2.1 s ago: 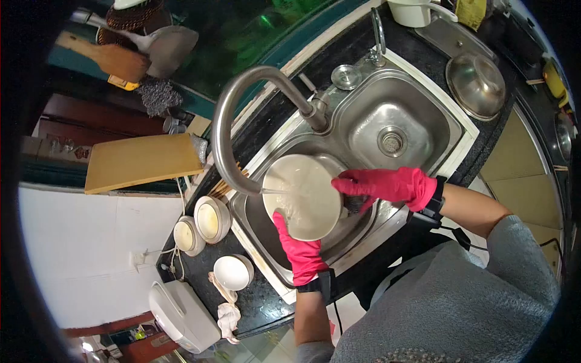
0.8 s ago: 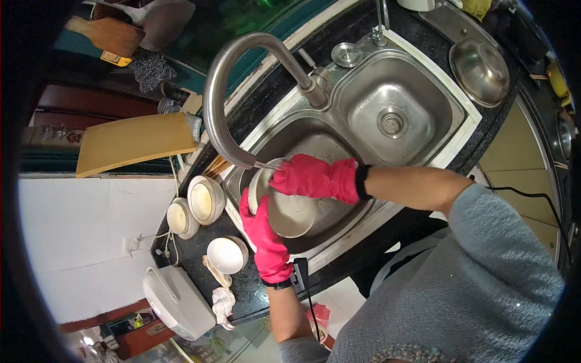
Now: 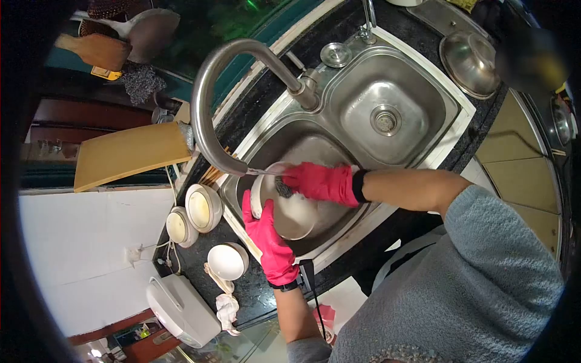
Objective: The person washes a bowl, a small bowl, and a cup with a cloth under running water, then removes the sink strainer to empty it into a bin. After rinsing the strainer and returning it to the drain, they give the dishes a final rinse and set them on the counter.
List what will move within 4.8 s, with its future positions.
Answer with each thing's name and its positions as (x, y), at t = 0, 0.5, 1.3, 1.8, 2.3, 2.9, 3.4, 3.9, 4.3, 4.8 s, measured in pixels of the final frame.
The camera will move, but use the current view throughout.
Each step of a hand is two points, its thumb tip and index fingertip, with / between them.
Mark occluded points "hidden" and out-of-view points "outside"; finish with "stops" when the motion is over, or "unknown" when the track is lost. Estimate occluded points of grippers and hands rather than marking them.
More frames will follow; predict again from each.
large cream bowl: (284, 204) (281, 200) (277, 186) (276, 187) (266, 193) (303, 175) (311, 204) (305, 210) (287, 213) (287, 195)
steel wool scrubber: (283, 186) (284, 187) (279, 214) (280, 212) (326, 139) (379, 144) (384, 159) (377, 152) (376, 106) (311, 67)
left hand: (272, 203)/(254, 192) (270, 206)/(248, 197) (267, 202)/(243, 192) (268, 203)/(242, 194) (247, 211)/(231, 201) (270, 188)/(287, 174) (274, 209)/(293, 200) (264, 216)/(287, 208) (248, 219)/(265, 212) (269, 212)/(257, 199)
right hand: (293, 195)/(284, 189) (293, 193)/(292, 189) (300, 225)/(286, 221) (307, 225)/(291, 221) (337, 138)/(319, 125) (385, 142)/(378, 137) (382, 164)/(379, 159) (381, 162)/(378, 158) (380, 121)/(369, 116) (312, 81)/(306, 59)

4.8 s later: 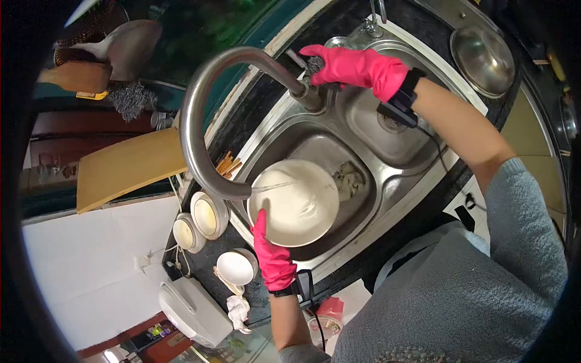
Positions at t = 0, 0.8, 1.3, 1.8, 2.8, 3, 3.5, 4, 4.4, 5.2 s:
large cream bowl: (293, 202) (306, 193) (266, 221) (263, 239) (232, 289) (210, 289) (201, 274) (200, 269) stops
steel wool scrubber: (314, 67) (298, 55) (313, 66) (307, 163) (266, 185) (258, 198) (157, 175) (167, 178) stops
metal faucet lever: (296, 58) hidden hidden hidden (288, 71) stops
left hand: (276, 222)/(263, 208) (298, 189)/(278, 178) (281, 236)/(240, 227) (279, 257)/(234, 252) (236, 307)/(197, 299) (202, 303)/(190, 297) (209, 287)/(202, 286) (206, 281)/(202, 279) (199, 285)/(203, 278) (222, 299)/(211, 288)
right hand: (316, 83)/(307, 57) (286, 73)/(284, 65) (301, 79)/(306, 54) (304, 178)/(291, 159) (271, 201)/(273, 194) (245, 207)/(251, 195) (160, 190)/(148, 169) (205, 209)/(208, 199) (207, 209)/(219, 202) (205, 218)/(220, 219)

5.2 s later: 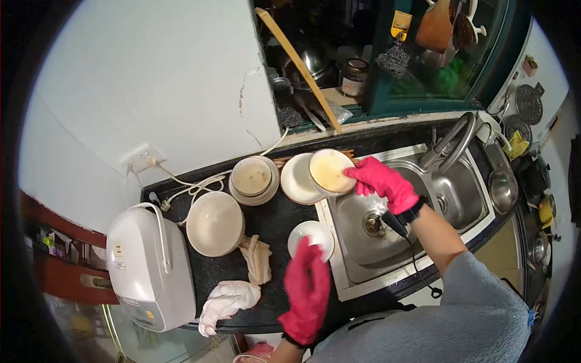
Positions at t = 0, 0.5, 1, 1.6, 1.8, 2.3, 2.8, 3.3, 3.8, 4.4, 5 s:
small white bowl with dark rim: (332, 171) (387, 224) (383, 211) (404, 203) (395, 206) (377, 211) (417, 200) (412, 200) (413, 200) (414, 199) (410, 202)
wet grey-beige dishcloth: (389, 223) (389, 223) (389, 223) (389, 223) (389, 223) (397, 250) (406, 251) (446, 201) (444, 203) (439, 204) (432, 212)
left hand: (322, 261)/(309, 242) (396, 232)/(381, 221) (402, 214)/(375, 201) (418, 216)/(400, 194) (411, 218)/(393, 199) (392, 224)/(374, 202) (422, 212)/(412, 192) (427, 203)/(408, 190) (419, 200)/(406, 192) (422, 210)/(411, 194) (418, 198)/(399, 192)
right hand: (348, 172)/(354, 184) (403, 225)/(403, 241) (442, 133)/(437, 133) (430, 131)/(425, 135) (434, 169)/(433, 167) (408, 254)/(404, 242) (413, 250)/(416, 248) (458, 203)/(449, 202) (450, 186)/(444, 188) (447, 202)/(443, 190) (437, 210)/(437, 206)

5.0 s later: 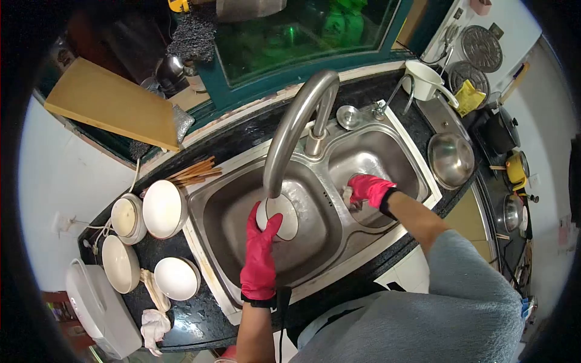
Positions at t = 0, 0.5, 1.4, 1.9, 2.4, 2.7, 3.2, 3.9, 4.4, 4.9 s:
small white bowl with dark rim: (278, 217) (268, 219) (264, 223) (259, 221) (261, 225) (274, 223) (259, 216) (265, 214) (281, 238) (272, 217)
wet grey-beige dishcloth: (352, 198) (292, 214) (266, 221) (273, 220) (287, 213) (287, 220) (273, 216) (274, 227) (270, 228) (289, 253)
left hand: (278, 217)/(264, 204) (270, 219)/(256, 202) (262, 218)/(256, 203) (261, 219)/(245, 206) (251, 222)/(251, 213) (266, 220)/(263, 208) (269, 223)/(251, 211) (271, 229)/(246, 214) (268, 246)/(270, 234) (278, 230)/(268, 213)
right hand: (352, 200)/(354, 192) (314, 210)/(300, 204) (270, 219)/(263, 208) (284, 218)/(278, 193) (295, 200)/(290, 195) (283, 234)/(286, 226) (268, 218)/(273, 219) (270, 228)/(270, 226) (285, 222)/(266, 212) (282, 222)/(272, 207)

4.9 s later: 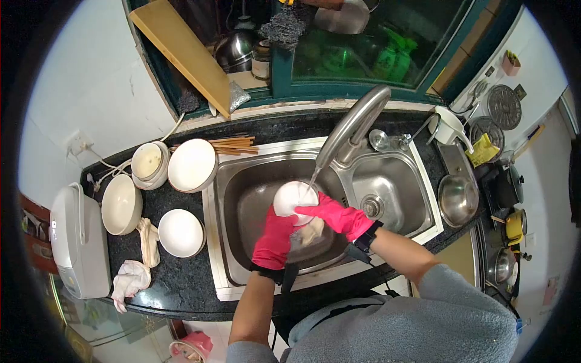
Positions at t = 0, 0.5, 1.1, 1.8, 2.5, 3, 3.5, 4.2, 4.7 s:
small white bowl with dark rim: (296, 202) (297, 205) (300, 204) (300, 196) (295, 181) (308, 179) (300, 195) (299, 191) (304, 202)
wet grey-beige dishcloth: (310, 231) (316, 205) (295, 191) (322, 215) (321, 195) (320, 194) (295, 180) (320, 203) (307, 188)
left hand: (298, 216)/(291, 199) (292, 209)/(286, 203) (293, 206)/(287, 202) (298, 205)/(297, 201) (294, 190)/(291, 182) (309, 189)/(297, 169) (282, 186)/(291, 192) (303, 209)/(298, 204) (298, 210)/(297, 208)
right hand: (306, 207)/(300, 193) (303, 196)/(299, 186) (300, 200)/(295, 186) (309, 190)/(302, 173) (309, 178)/(304, 172) (316, 178)/(313, 160) (305, 190)/(299, 171) (310, 183)/(305, 170) (310, 196)/(306, 180)

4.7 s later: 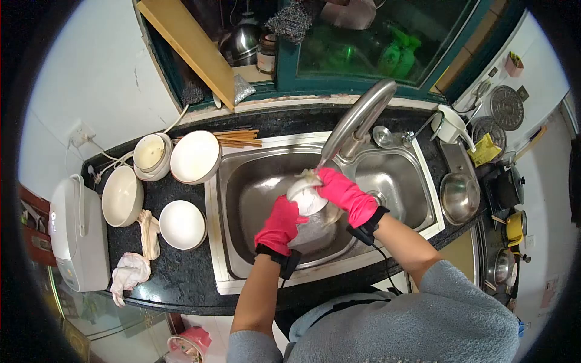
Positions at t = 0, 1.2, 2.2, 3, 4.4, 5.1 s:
small white bowl with dark rim: (307, 196) (308, 206) (304, 191) (316, 195) (182, 225) (182, 225)
wet grey-beige dishcloth: (310, 181) (313, 194) (350, 187) (374, 211) (374, 211) hidden
left hand: (301, 203)/(300, 202) (298, 195)/(300, 194) (288, 187)/(290, 175) (314, 209)/(314, 200) (167, 231)/(153, 222) (164, 276)/(146, 270)
right hand: (313, 189)/(309, 174) (311, 192)/(304, 187) (377, 178)/(370, 170) (368, 108)/(358, 108) (300, 238)/(300, 226) (290, 233)/(292, 230)

